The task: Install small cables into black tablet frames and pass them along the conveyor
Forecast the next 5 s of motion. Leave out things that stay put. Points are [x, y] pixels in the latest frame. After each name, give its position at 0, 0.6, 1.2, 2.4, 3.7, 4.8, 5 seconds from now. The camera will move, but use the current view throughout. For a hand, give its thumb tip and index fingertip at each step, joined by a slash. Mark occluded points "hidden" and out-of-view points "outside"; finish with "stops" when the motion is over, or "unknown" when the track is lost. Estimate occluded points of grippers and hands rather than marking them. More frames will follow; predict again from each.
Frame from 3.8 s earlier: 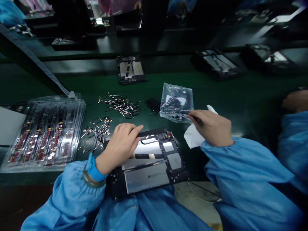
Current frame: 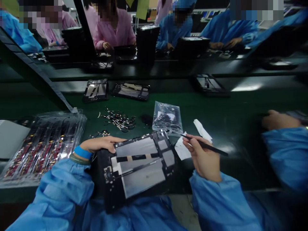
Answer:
black tablet frame: [137, 168] [146, 174] [144, 173] [138, 177] stops
black tweezers: [205, 145] [179, 135] [180, 135] [153, 148] [166, 146] [169, 146] [170, 151]
left hand: [118, 152]/[131, 145] [127, 153]/[133, 145] [129, 154]/[135, 148] [139, 161]/[137, 156] [103, 146]/[100, 143] [84, 129]/[85, 128] [83, 131]/[85, 130]
right hand: [190, 138]/[190, 138] [169, 133]/[169, 130] [168, 132]/[169, 131] [147, 148]/[147, 150] [151, 145]/[154, 147] [159, 144]/[154, 147] [161, 148]/[155, 150]

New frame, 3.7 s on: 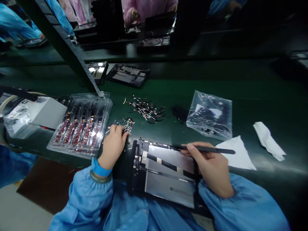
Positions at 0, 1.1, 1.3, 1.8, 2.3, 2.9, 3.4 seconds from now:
black tweezers: [209, 149] [214, 151] [218, 157] [195, 147] [191, 170] [201, 155] [170, 182]
small black flex cable: hidden [113, 119] [114, 119] [172, 146] [172, 146] [174, 152] [156, 159]
left hand: [126, 132]/[124, 129] [111, 113]/[111, 112] [111, 115]/[112, 114] [169, 161]/[167, 161] [162, 154]/[164, 154] [166, 161]/[167, 159] [151, 155]/[154, 157]
right hand: [187, 144]/[188, 145] [199, 144]/[189, 146] [203, 150]/[192, 150] [175, 142]/[176, 147] [184, 156]/[176, 151] [178, 145]/[170, 149] [163, 165]/[158, 168]

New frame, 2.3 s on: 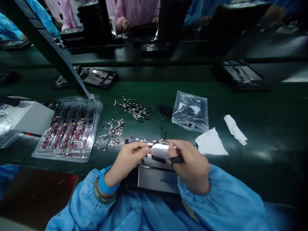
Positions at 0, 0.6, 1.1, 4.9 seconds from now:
black tweezers: [175, 159] [182, 145] [158, 172] [186, 156]
small black flex cable: [159, 140] [161, 146] [146, 153] hidden
left hand: [151, 149]/[153, 149] [154, 155]/[155, 153] [141, 151]/[144, 152] [86, 148]/[90, 143]
right hand: [169, 147]/[163, 144] [163, 138]/[158, 143] [152, 158]/[147, 161] [176, 152]/[173, 144]

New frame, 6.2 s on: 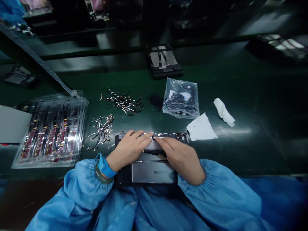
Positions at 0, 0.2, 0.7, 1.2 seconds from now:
right hand: [164, 146]/[157, 138] [172, 148]/[162, 141] [171, 146]/[165, 141] [170, 145]/[164, 140]

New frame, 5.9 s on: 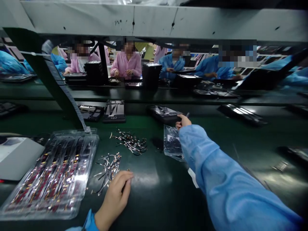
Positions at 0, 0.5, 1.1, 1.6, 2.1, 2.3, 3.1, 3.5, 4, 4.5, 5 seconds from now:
black tablet frame: hidden [163, 114] [163, 154] [161, 216] [160, 224] stops
black tweezers: hidden hidden [211, 167] [248, 184] [201, 164] [197, 162] [200, 164] [180, 174] [170, 176] stops
left hand: [128, 182]/[134, 178] [127, 179]/[132, 175] [156, 173]/[152, 160] [143, 189]/[148, 178] [149, 184]/[155, 183] [151, 178]/[153, 175] [153, 177]/[156, 175] [167, 192]/[162, 185] [163, 192]/[158, 189] [162, 185]/[157, 189] [162, 187]/[157, 189]

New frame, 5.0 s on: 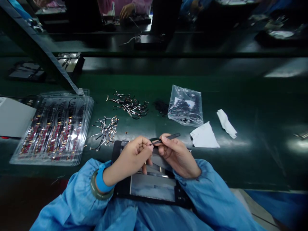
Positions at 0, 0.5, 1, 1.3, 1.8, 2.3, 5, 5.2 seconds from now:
black tweezers: [167, 138] [166, 139] [167, 138] [170, 138] [179, 144] [183, 144] [190, 148] [156, 181]
small black flex cable: hidden hidden hidden hidden hidden [101, 147] [104, 138] [129, 148]
left hand: [157, 148]/[151, 149] [156, 149]/[151, 149] [154, 149]/[150, 149] [144, 147]/[147, 146] [116, 140]/[116, 141] [103, 148]/[102, 146] [110, 139]/[115, 139] [144, 162]/[144, 166]
right hand: [161, 137]/[160, 140] [160, 137]/[160, 140] [161, 138]/[160, 141] [165, 137]/[164, 140] [164, 143]/[165, 144] [166, 142]/[169, 143] [176, 144]/[172, 149] [151, 168]/[139, 166]

